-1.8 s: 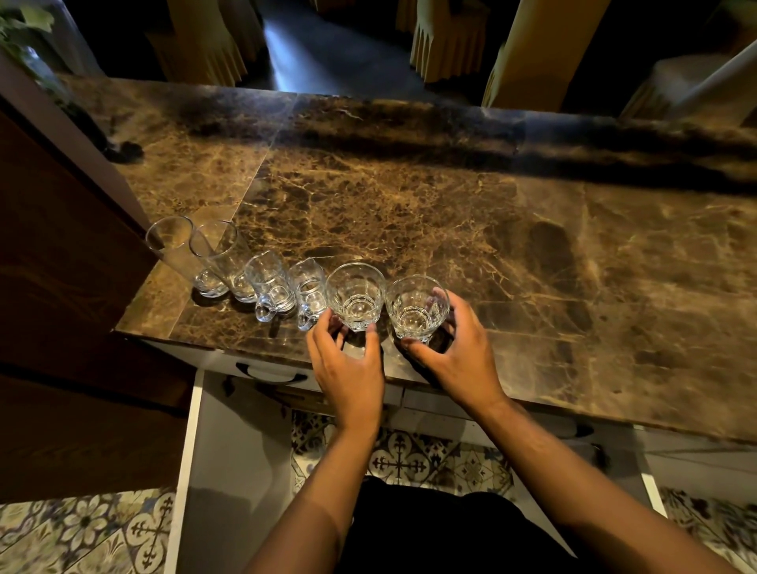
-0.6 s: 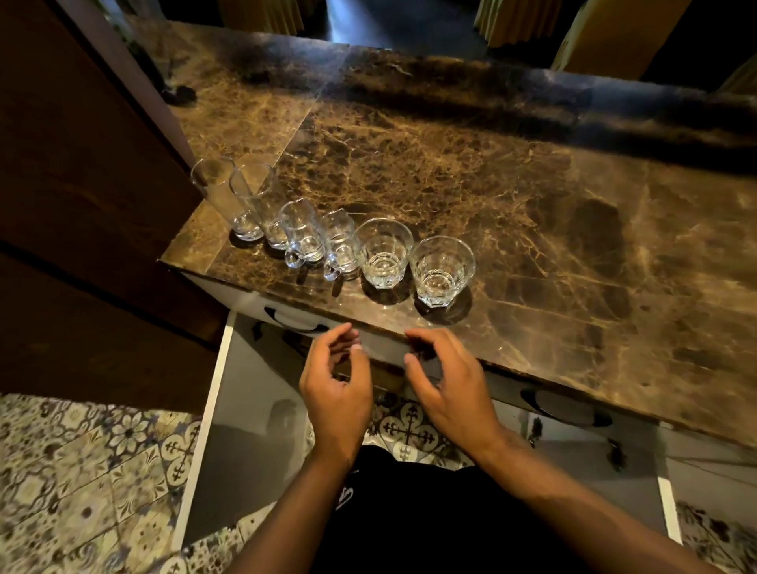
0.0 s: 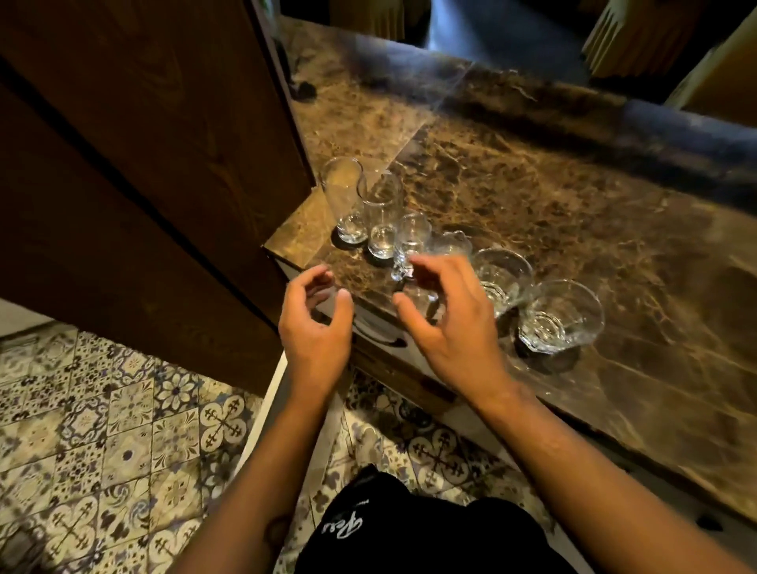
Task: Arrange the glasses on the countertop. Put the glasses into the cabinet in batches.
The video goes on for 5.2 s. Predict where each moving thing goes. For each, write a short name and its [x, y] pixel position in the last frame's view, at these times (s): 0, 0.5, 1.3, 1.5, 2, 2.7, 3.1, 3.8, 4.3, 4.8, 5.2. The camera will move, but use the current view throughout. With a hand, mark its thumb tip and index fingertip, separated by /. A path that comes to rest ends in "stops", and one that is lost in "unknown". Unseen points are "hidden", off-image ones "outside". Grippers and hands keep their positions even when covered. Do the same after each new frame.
tall clear glass: [345, 201] [344, 193] [340, 196] [328, 190] [294, 225] [392, 461] [439, 485] [478, 473] [514, 443] [533, 437] [539, 433]
tall clear glass: [381, 214] [378, 210] [373, 208] [365, 197] [346, 236] [470, 511] [512, 536] [517, 500] [552, 469] [565, 458] [566, 453]
left hand: [343, 285]/[326, 260] [355, 219]/[330, 174] [354, 217]/[334, 181] [343, 213]/[321, 176] [319, 256]/[287, 214] [418, 497]/[384, 437] [454, 520]/[437, 466] [483, 494]/[479, 463] [513, 459]/[509, 436] [533, 450]/[530, 427] [539, 446]/[536, 424]
right hand: [397, 287]/[413, 247] [370, 227]/[411, 173] [360, 221]/[386, 188] [348, 213]/[379, 174] [331, 265]/[361, 208] [448, 531]/[481, 464] [485, 546]/[524, 508] [506, 504]/[531, 491] [542, 470]/[565, 467] [556, 452]/[580, 457] [559, 447]/[580, 453]

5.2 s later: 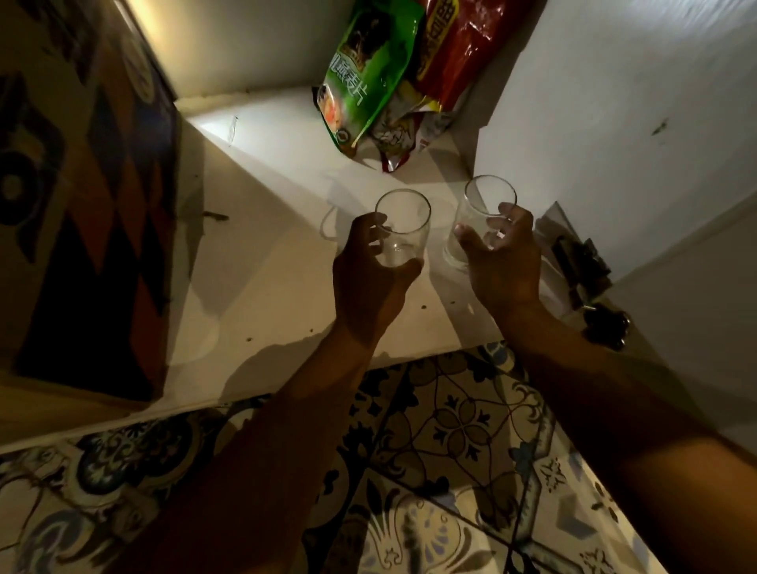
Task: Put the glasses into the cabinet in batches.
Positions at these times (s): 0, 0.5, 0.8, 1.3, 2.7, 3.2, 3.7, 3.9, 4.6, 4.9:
tall clear glass: [401, 227] [418, 219] [424, 217] [447, 213] [460, 212] stops
tall clear glass: [480, 220] [484, 215] [486, 212] [503, 210] stops
left hand: [423, 258]/[383, 218] [432, 247]/[398, 213] [431, 250]/[406, 222] [449, 250]/[426, 224] [362, 327]/[344, 297] [346, 417]/[306, 363] unknown
right hand: [460, 223]/[501, 207] [462, 240]/[485, 229] [464, 245]/[488, 238] [473, 242]/[492, 247] [394, 350]/[417, 321] [423, 454]/[451, 389] unknown

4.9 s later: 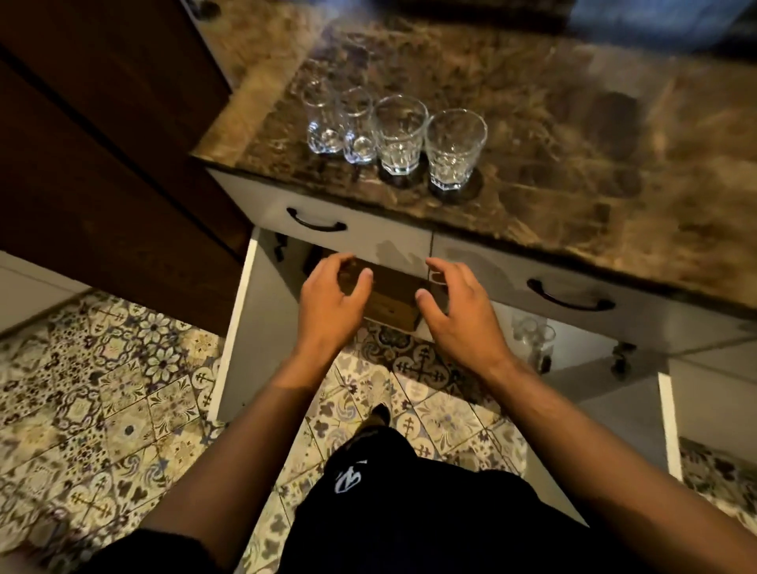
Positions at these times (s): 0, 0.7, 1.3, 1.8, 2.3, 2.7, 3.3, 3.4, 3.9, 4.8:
small glass jug with handle: [322, 118] [322, 118] [324, 116] [303, 128] [301, 218] [363, 333] [439, 377] [443, 379] [461, 358] [485, 323]
small glass jug with handle: [357, 127] [357, 127] [357, 121] [349, 136] [360, 209] [418, 329] [475, 387] [479, 388] [494, 373] [506, 334]
left hand: [367, 268]/[356, 253] [320, 138]/[297, 111] [332, 131]/[317, 103] [317, 142]/[300, 114] [322, 236]/[293, 208] [386, 352]/[364, 324] [445, 392]/[437, 368] [449, 392]/[443, 369] [465, 367]/[459, 353] [488, 329]/[483, 318]
right hand: [421, 288]/[429, 257] [338, 160]/[359, 148] [339, 134]/[342, 164] [343, 152]/[338, 176] [363, 238]/[357, 261] [422, 363]/[412, 382] [472, 408]/[460, 417] [475, 407]/[464, 413] [489, 389]/[481, 391] [503, 345]/[497, 347]

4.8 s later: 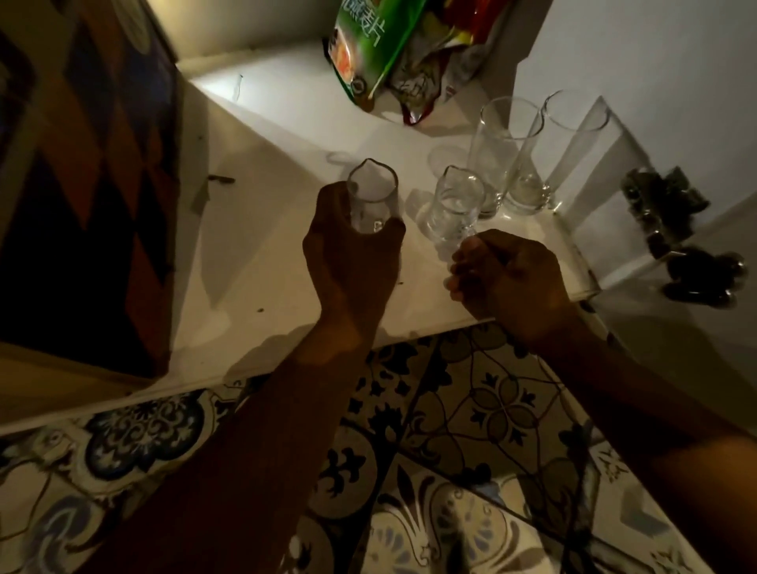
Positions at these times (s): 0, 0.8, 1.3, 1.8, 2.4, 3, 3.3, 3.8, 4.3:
small glass jug with handle: [373, 198] [400, 195] stops
small glass jug with handle: [455, 206] [449, 184] [449, 182] [453, 187] stops
left hand: [396, 213]/[360, 186] [421, 207]/[378, 181] [421, 204]/[373, 177] [434, 224]/[367, 191] [401, 389]/[336, 358] unknown
right hand: [469, 238]/[456, 260] [458, 214]/[442, 237] [454, 212]/[445, 231] [457, 217]/[461, 217] [479, 424]/[490, 390] unknown

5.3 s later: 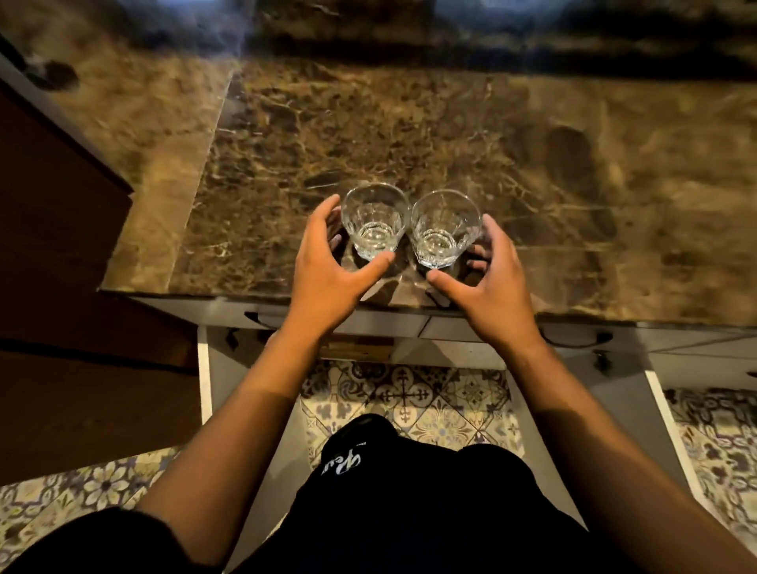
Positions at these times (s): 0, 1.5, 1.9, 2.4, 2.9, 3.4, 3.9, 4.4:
faceted glass tumbler: [375, 220] [448, 369] [486, 469] [448, 449] [428, 400] [424, 363] [422, 343] [419, 334]
faceted glass tumbler: [444, 228] [542, 373] [566, 461] [514, 453] [478, 406] [464, 370] [451, 350] [446, 339]
left hand: [390, 253]/[340, 198] [483, 405]/[424, 339] [525, 510]/[458, 438] [475, 478]/[432, 428] [445, 417]/[416, 389] [438, 377]/[417, 361] [433, 355]/[414, 340] [431, 346]/[411, 331]
right hand: [427, 275]/[482, 214] [508, 406]/[547, 334] [538, 498]/[567, 420] [489, 477]/[519, 426] [463, 421]/[485, 393] [451, 384]/[467, 364] [440, 358]/[457, 345] [436, 348]/[455, 336]

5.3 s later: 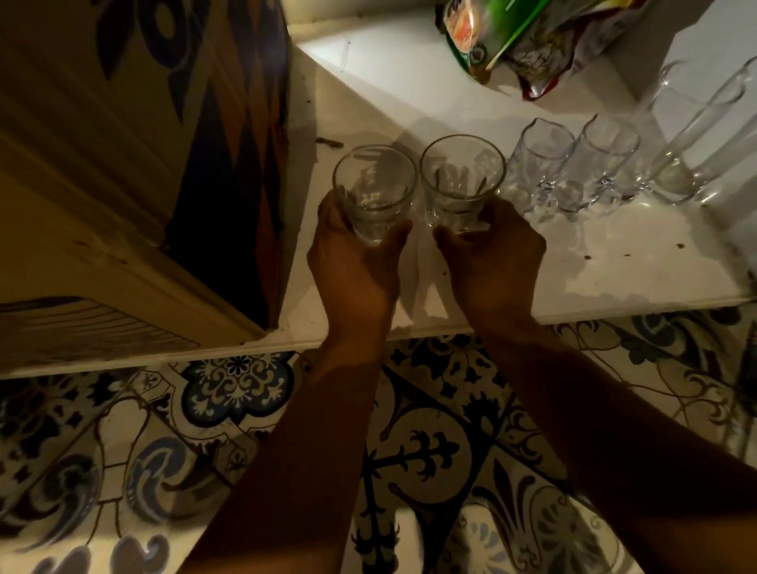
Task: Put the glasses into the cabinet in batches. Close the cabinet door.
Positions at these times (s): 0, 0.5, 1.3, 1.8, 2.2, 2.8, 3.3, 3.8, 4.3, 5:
right hand: [437, 218]/[464, 199] [448, 211]/[475, 199] [454, 241]/[498, 216] [524, 548]/[529, 484] unknown

